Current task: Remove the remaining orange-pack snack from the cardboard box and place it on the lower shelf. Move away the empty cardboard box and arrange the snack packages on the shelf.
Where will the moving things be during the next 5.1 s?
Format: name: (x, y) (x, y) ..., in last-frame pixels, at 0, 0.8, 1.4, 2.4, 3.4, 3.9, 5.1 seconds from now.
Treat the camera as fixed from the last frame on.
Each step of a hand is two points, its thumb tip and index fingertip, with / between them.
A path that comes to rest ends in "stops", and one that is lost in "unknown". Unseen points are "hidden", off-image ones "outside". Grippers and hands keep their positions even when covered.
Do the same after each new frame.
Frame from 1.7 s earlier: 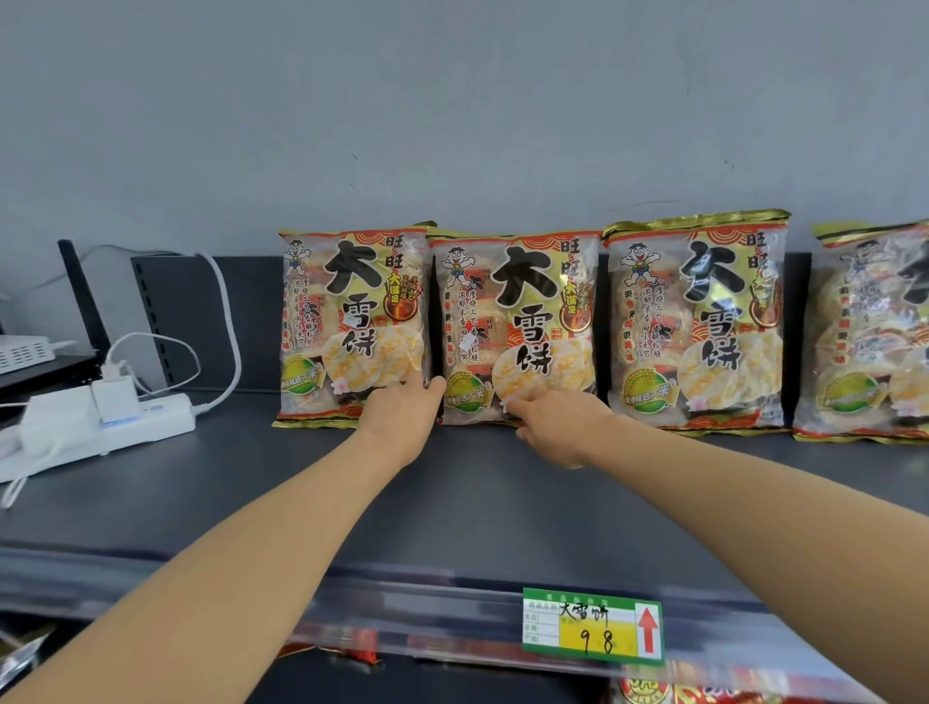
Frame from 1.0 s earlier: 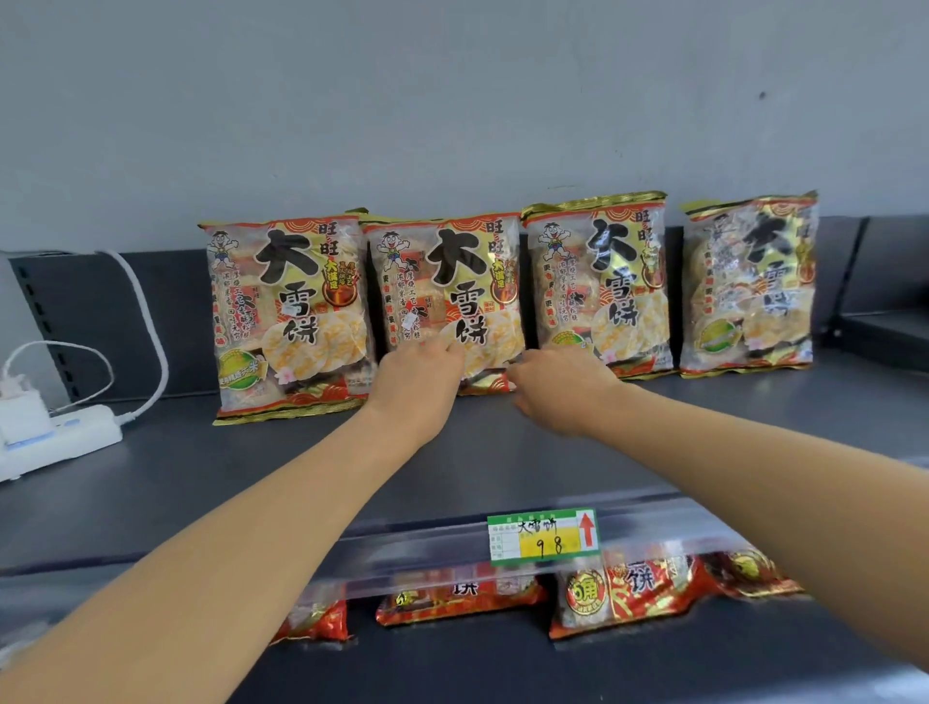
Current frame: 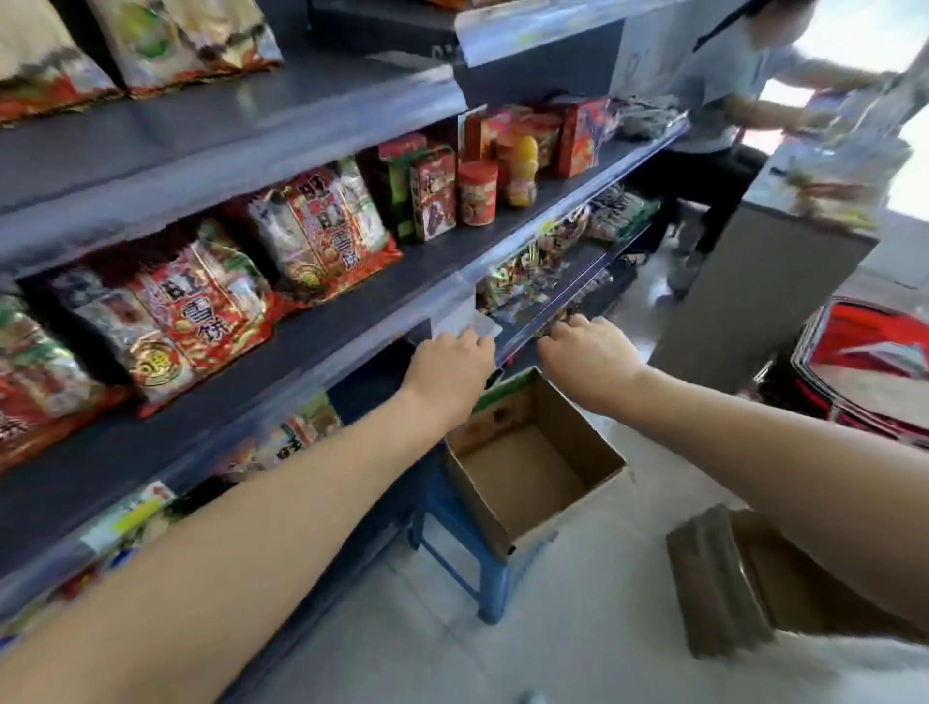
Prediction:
cardboard box with green stripe: (531, 462) (523, 454) (519, 457) (725, 439) outside outside outside
left hand: (459, 355)/(474, 338) (465, 468)/(456, 429) (455, 466)/(438, 426) (626, 373)/(630, 323) outside outside outside
right hand: (547, 353)/(542, 341) (590, 440)/(586, 412) (600, 444)/(590, 420) (872, 504)/(875, 475) outside outside outside

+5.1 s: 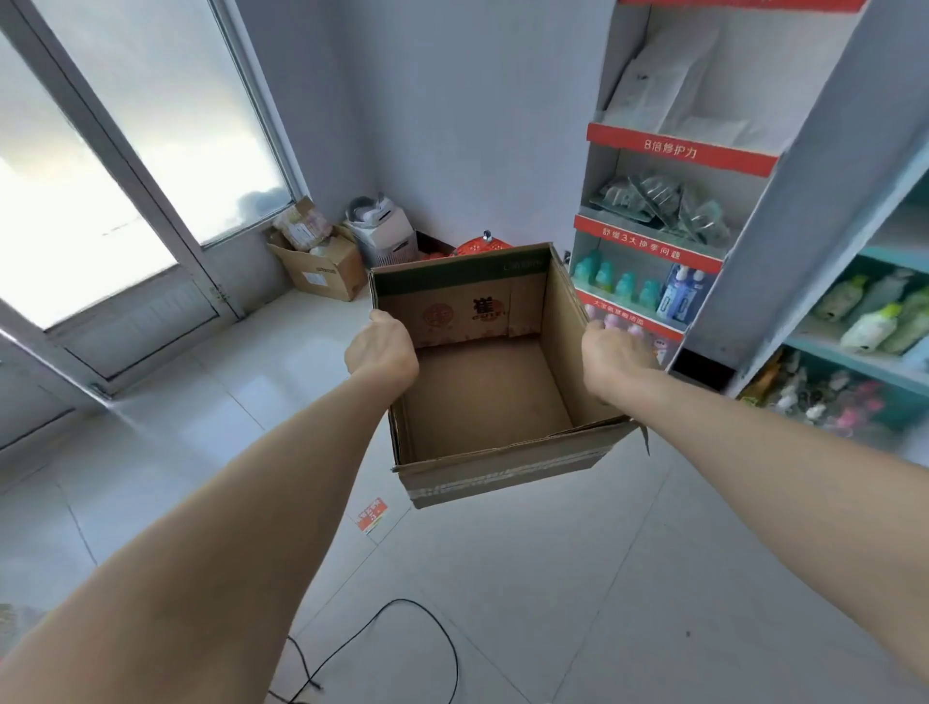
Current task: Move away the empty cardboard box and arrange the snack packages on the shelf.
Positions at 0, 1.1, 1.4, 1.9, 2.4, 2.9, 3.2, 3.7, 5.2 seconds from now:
cardboard box with green stripe: (501, 375) (479, 226) (484, 235) (491, 254) (488, 233) stops
left hand: (388, 353)/(379, 327) (425, 192)/(412, 174) (436, 201)/(429, 190) (449, 219)/(443, 204) (452, 191)/(450, 183) (369, 177)/(372, 180) (278, 291)/(269, 292) outside outside
right hand: (612, 368)/(604, 322) (531, 176)/(527, 165) (524, 193)/(524, 182) (527, 215)/(528, 207) (498, 184)/(494, 185) (414, 166)/(406, 171) (309, 250)/(302, 258) outside outside

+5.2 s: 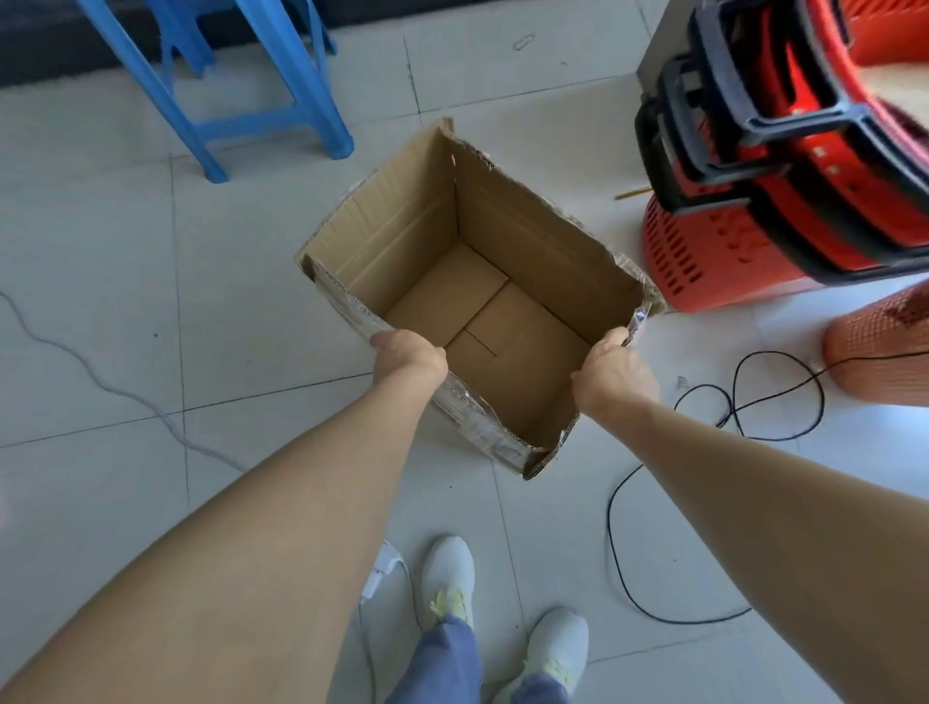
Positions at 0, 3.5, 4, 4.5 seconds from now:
worn cardboard box with taped edges: (479, 305) hidden outside outside

